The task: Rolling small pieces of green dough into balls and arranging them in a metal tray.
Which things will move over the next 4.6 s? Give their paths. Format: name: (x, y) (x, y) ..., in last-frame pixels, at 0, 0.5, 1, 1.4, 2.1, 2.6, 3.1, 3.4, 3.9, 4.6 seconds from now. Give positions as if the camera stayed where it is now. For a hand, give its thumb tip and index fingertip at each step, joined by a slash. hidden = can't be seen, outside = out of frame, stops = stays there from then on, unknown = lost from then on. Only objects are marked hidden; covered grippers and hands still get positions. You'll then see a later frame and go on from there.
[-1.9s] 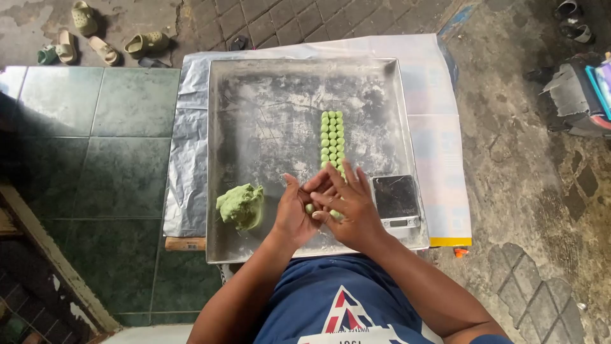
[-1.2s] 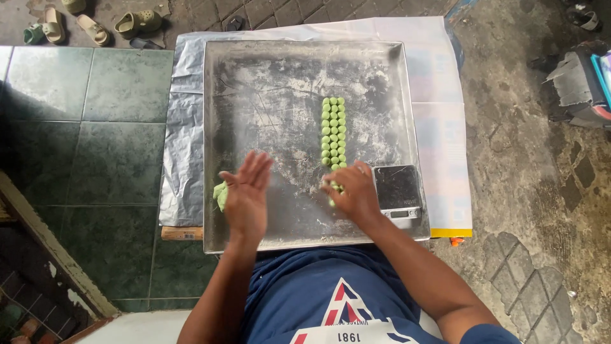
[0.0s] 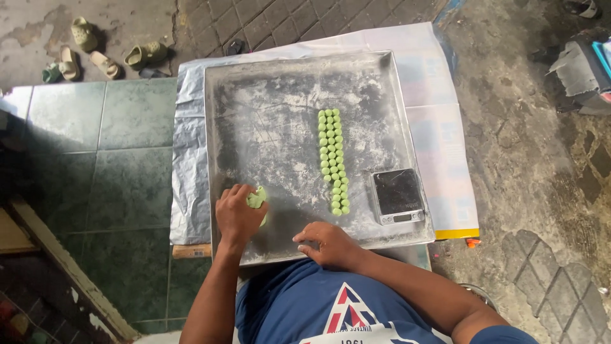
small green dough ball: hidden hidden hidden hidden (326, 215) (349, 221) (343, 219) (342, 226) (367, 214) (397, 201)
left hand: (262, 204)/(254, 196) (259, 194)/(251, 190) (274, 205)/(253, 191) (271, 203)/(256, 187) (276, 203)/(248, 171) (278, 201)/(237, 166) (318, 222)/(318, 209) (337, 228)/(340, 216) (337, 231)/(339, 230) (249, 199)/(249, 196)
right hand: (299, 247)/(297, 242) (299, 245)/(298, 238) (270, 195)/(268, 180) (270, 198)/(267, 192) (334, 213)/(329, 212) (352, 212)/(344, 216) (342, 227)/(346, 207) (341, 232)/(343, 221) (338, 237)/(338, 230) (403, 199)/(396, 198)

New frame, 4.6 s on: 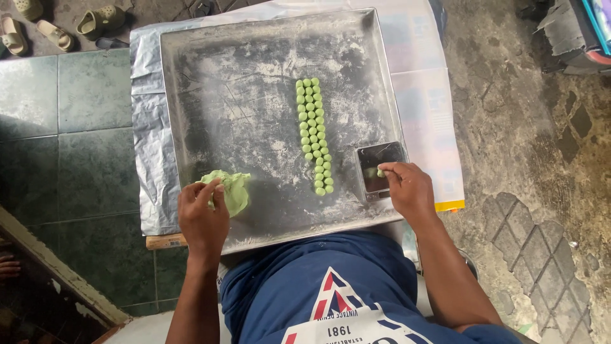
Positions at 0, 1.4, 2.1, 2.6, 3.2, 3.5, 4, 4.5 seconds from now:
left hand: (220, 187)/(219, 183) (294, 176)/(322, 165) (309, 179)/(338, 164) (308, 235)/(325, 200) (321, 250)/(357, 211) (338, 231)/(316, 182) (260, 181)/(328, 170) (298, 236)/(317, 211)
right hand: (387, 171)/(380, 170) (294, 217)/(297, 212) (287, 257)/(279, 173) (290, 256)/(280, 170) (280, 310)/(250, 243) (294, 236)/(289, 168) (289, 259)/(284, 182) (292, 253)/(291, 171)

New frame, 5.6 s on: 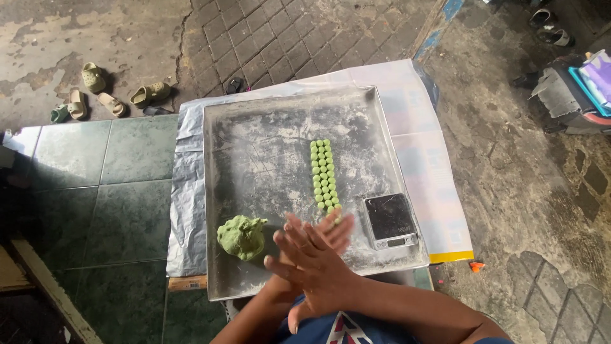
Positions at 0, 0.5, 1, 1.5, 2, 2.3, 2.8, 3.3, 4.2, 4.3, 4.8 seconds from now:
left hand: (285, 220)/(339, 211) (275, 218)/(333, 206) (273, 218)/(331, 203) (270, 215)/(328, 202) (271, 215)/(326, 201) (278, 219)/(336, 210) (307, 227)/(343, 217) (292, 233)/(345, 213) (320, 256)/(334, 212) (283, 214)/(342, 205) (288, 209)/(345, 205)
right hand: (293, 328)/(267, 263) (296, 330)/(268, 265) (300, 325)/(268, 269) (300, 320)/(273, 257) (304, 315)/(281, 256) (294, 318)/(282, 239) (287, 314)/(279, 246) (294, 332)/(270, 262) (291, 316)/(280, 242) (299, 336)/(272, 266) (299, 339)/(266, 270)

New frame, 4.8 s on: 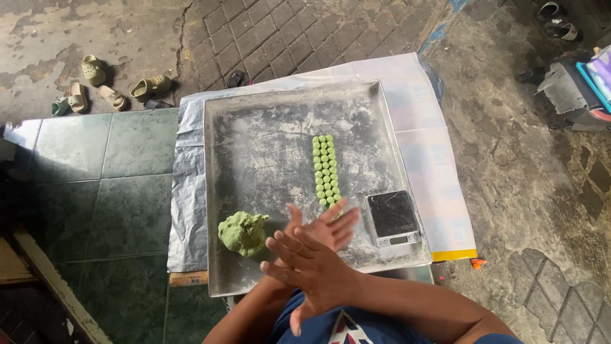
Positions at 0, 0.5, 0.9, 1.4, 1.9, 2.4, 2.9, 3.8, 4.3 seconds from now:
left hand: (286, 205)/(345, 200) (277, 212)/(339, 201) (283, 315)/(269, 234) (306, 234)/(317, 204) (307, 245)/(327, 200) (308, 248)/(301, 212) (273, 211)/(331, 197) (285, 216)/(341, 201) (273, 210)/(331, 200)
right hand: (297, 335)/(264, 266) (295, 332)/(265, 263) (293, 301)/(278, 232) (290, 311)/(277, 238) (291, 314)/(277, 236) (291, 310)/(274, 244) (287, 323)/(269, 252) (297, 298)/(292, 217) (281, 286)/(287, 220)

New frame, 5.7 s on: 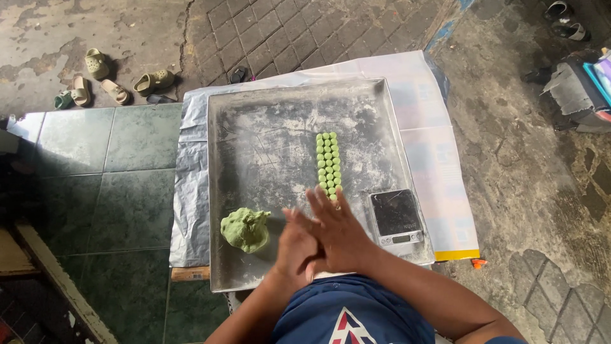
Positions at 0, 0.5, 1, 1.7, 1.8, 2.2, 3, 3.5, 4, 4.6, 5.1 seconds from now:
left hand: (287, 210)/(334, 206) (291, 208)/(336, 205) (287, 209)/(335, 206) (284, 212)/(342, 202) (286, 213)/(344, 203) (294, 223)/(352, 209) (273, 207)/(331, 193) (289, 210)/(328, 205) (286, 207)/(332, 198) (282, 202)/(336, 192) (283, 203)/(329, 201)
right hand: (311, 279)/(294, 216) (307, 272)/(295, 216) (311, 278)/(293, 216) (295, 311)/(283, 239) (300, 329)/(275, 258) (293, 318)/(277, 240) (303, 280)/(290, 217) (308, 273)/(299, 211) (310, 274)/(301, 212) (300, 280)/(292, 201) (317, 253)/(310, 225)

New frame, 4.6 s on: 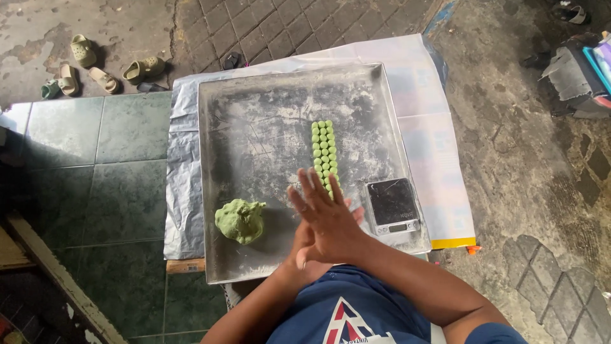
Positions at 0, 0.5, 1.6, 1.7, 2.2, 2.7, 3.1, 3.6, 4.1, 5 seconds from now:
large green dough lump: (240, 221) (240, 221) (240, 221) (240, 221) (249, 215) stops
small green dough ball: hidden (314, 234) (318, 199) (318, 196) stops
small green dough piece: hidden hidden hidden hidden hidden hidden (265, 217) (285, 223) (299, 219) (301, 217)
left hand: (278, 192)/(333, 182) (278, 192)/(326, 190) (237, 213)/(276, 197) (232, 216)/(270, 197) (268, 223)/(244, 193) (261, 217)/(255, 208) (260, 218)/(256, 207) (259, 216)/(252, 202) stops
right hand: (297, 270)/(288, 191) (314, 243)/(307, 215) (315, 201)/(317, 196) (316, 199)/(318, 190) (301, 212)/(299, 201) (260, 210)/(260, 207) (271, 218)/(267, 214) (294, 217)/(288, 216) (295, 223)/(290, 208) (305, 215)/(296, 209)

